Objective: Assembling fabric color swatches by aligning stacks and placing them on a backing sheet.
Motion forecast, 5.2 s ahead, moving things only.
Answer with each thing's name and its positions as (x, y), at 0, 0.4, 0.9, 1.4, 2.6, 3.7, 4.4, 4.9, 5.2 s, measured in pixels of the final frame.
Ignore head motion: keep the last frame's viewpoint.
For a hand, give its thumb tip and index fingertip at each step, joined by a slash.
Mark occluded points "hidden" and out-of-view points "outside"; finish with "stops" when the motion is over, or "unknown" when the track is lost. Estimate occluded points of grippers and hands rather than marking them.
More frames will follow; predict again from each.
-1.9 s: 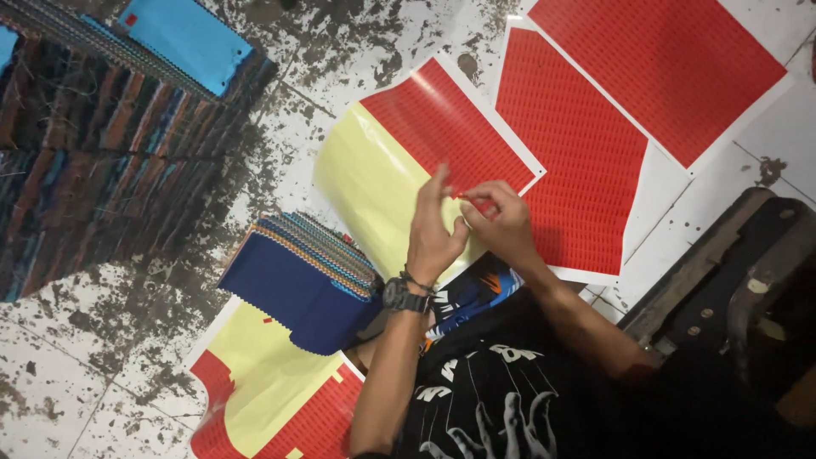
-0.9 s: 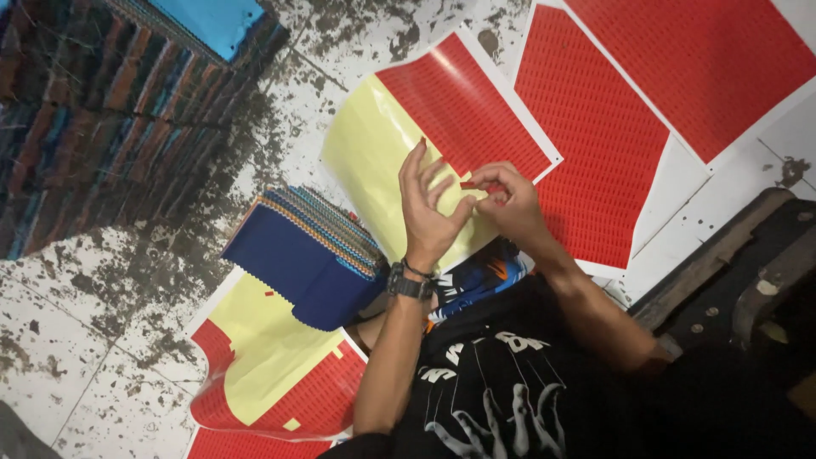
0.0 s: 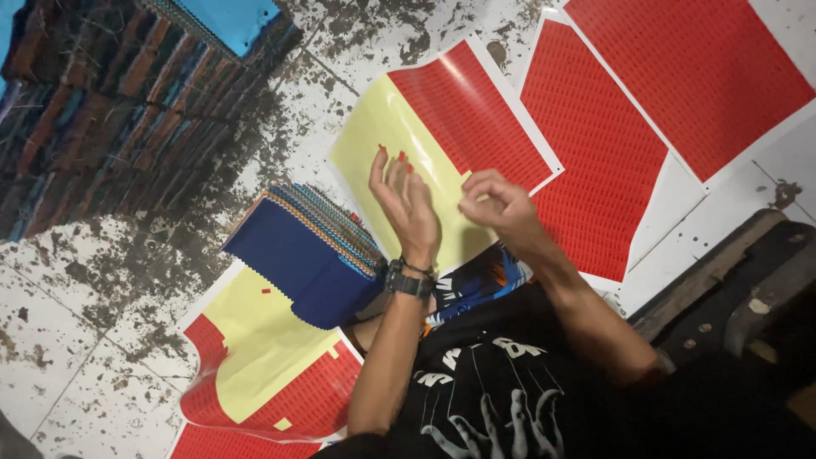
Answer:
fabric swatch stack with navy top: (307, 255) (307, 255) (307, 255) (307, 255) (307, 255) (338, 288) (337, 285) (331, 291) (336, 284)
small red sticker: (381, 148) (369, 159) (353, 175) (335, 193) (296, 331) hidden (269, 270) hidden hidden
small red sticker: (402, 156) (387, 167) (367, 183) (344, 201) (251, 323) hidden hidden (258, 294) (279, 283)
left hand: (418, 175)/(383, 151) (449, 193)/(407, 149) (440, 177)/(389, 149) (324, 225)/(345, 196) (260, 342)/(292, 334) (286, 295)/(267, 283) (273, 303)/(238, 293) (276, 314)/(225, 294) (282, 309)/(235, 289)
right hand: (460, 208)/(465, 202) (463, 186)/(470, 174) (460, 185)/(467, 180) (394, 240)/(396, 211) (311, 324)/(307, 324) (286, 269)/(284, 267) (267, 257)/(280, 254) (286, 290)/(277, 282) (290, 280)/(287, 277)

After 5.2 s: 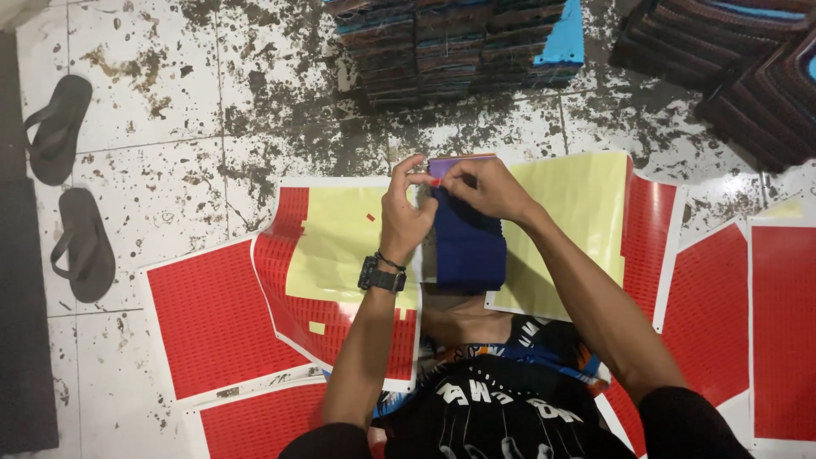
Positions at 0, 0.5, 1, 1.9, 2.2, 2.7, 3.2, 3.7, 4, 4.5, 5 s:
fabric swatch stack with navy top: (467, 224) (469, 226) (470, 228) (459, 230) (461, 241) (464, 243) (463, 229) (456, 228) stops
small red sticker: (436, 182) (442, 166) hidden hidden hidden hidden hidden hidden hidden hidden hidden
small red sticker: hidden hidden (370, 220) (431, 184) (432, 181) hidden hidden hidden hidden hidden hidden
small red sticker: hidden hidden hidden hidden hidden hidden (413, 181) (424, 188) (431, 173) stops
left hand: (427, 202)/(422, 156) (440, 190)/(437, 184) (439, 190)/(442, 170) (412, 194)/(404, 158) (431, 205)/(428, 199) (428, 208)/(435, 185) (406, 186)/(393, 161) (403, 185)/(402, 160) (425, 193)/(426, 187) (429, 195)/(431, 178) (422, 196)/(421, 173)
right hand: (448, 188)/(445, 184) (452, 171)/(449, 171) (461, 174)/(459, 154) (441, 190)/(440, 188) (443, 187)/(441, 189) (448, 192)/(457, 179) (453, 178)/(461, 186) (436, 195)/(435, 192) (442, 180)/(440, 179) (439, 175)/(443, 179) (447, 167)/(453, 173)

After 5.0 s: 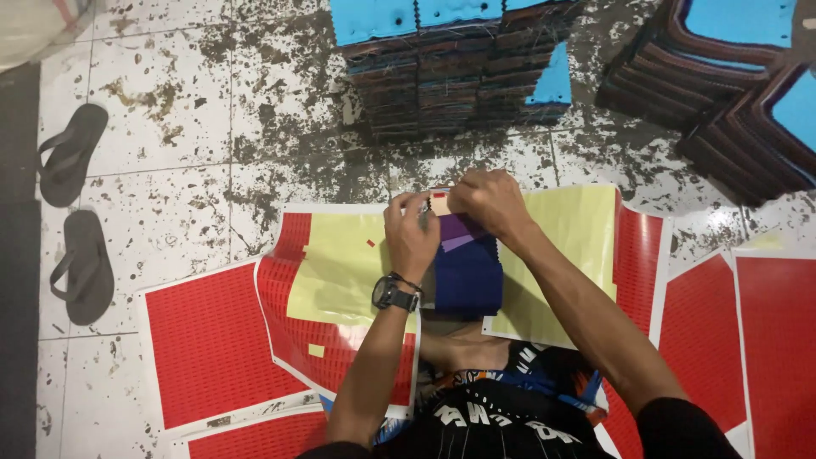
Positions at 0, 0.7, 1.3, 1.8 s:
small red sticker: hidden (427, 233) (441, 198) hidden
left hand: (431, 216)/(431, 194) (424, 186)/(433, 173) (437, 216)/(435, 210) (437, 214)/(441, 199)
right hand: (456, 190)/(461, 196) (435, 234)/(431, 229) (451, 203)/(449, 203) (452, 200)/(467, 198)

